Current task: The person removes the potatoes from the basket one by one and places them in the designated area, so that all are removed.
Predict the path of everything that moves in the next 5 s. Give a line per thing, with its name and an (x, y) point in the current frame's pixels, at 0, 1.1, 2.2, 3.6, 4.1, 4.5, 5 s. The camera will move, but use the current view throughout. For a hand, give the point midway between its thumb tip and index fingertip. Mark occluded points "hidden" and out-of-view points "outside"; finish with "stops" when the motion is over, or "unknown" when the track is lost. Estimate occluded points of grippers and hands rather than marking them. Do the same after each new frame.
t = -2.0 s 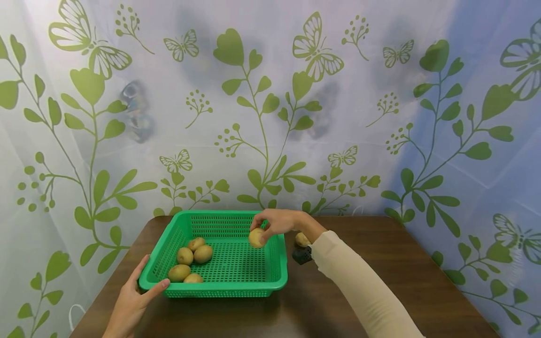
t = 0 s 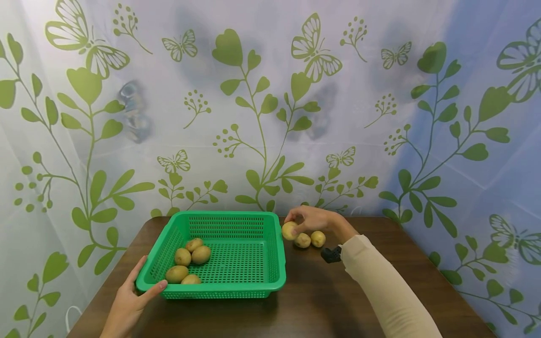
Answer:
yellow potato: (290, 231) (308, 229) (328, 230) (334, 242) stops
right hand: (291, 231) (310, 227) (333, 228) (339, 241) (341, 240) (341, 237) (336, 232)

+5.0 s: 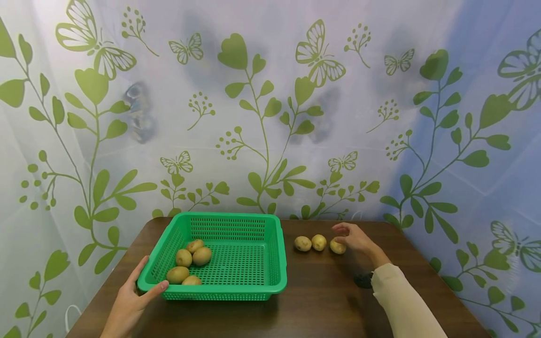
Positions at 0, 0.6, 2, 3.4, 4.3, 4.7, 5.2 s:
right hand: (337, 235) (326, 234) (292, 229) (254, 229) (224, 239) (214, 241) (207, 246)

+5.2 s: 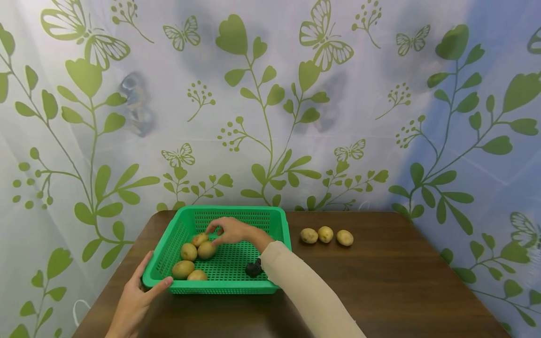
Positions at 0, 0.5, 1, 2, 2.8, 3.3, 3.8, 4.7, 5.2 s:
yellow-brown potato: (206, 250) (208, 252) (210, 254) (207, 241) (222, 234) (233, 233) (246, 228) (266, 224) (274, 223)
right hand: (211, 241) (209, 251) (211, 254) (208, 241) (223, 236) (235, 235) (247, 232) (268, 225) (276, 223)

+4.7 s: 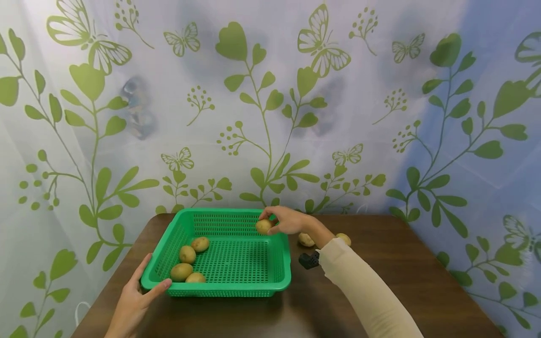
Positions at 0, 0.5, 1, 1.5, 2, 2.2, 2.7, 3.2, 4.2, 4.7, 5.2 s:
yellow-brown potato: (264, 226) (272, 225) (283, 224) (296, 222) (312, 222) (319, 220) (335, 220) (351, 229) (360, 240) stops
right hand: (266, 228) (274, 226) (285, 224) (299, 222) (315, 222) (321, 221) (339, 221) (355, 230) (365, 241) stops

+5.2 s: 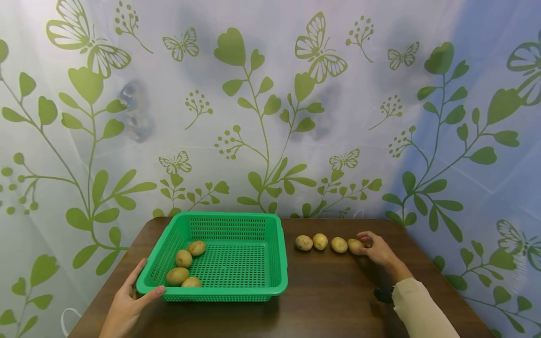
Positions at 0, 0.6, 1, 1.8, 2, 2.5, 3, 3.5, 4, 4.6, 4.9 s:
right hand: (361, 244) (361, 240) (356, 236) (333, 231) (328, 231) (318, 230) (309, 232) (298, 230) (291, 230) (271, 227) (260, 230)

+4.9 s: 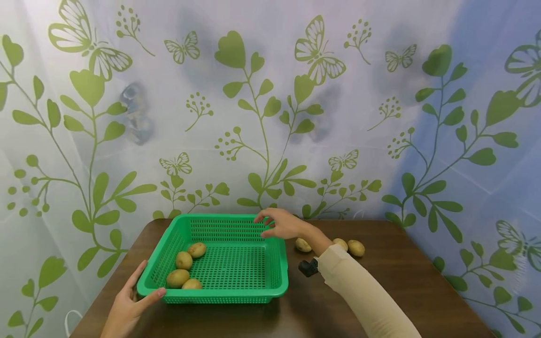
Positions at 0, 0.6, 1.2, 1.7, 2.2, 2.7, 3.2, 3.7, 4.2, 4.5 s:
yellow potato: (192, 284) (192, 284) (192, 284) (192, 284) (192, 284) (197, 284) (202, 283) (198, 273) (203, 263) (208, 254)
right hand: (260, 231) (239, 239) (212, 250) (195, 265) (196, 284) (202, 287) (203, 288) (200, 274) (204, 265) (207, 258)

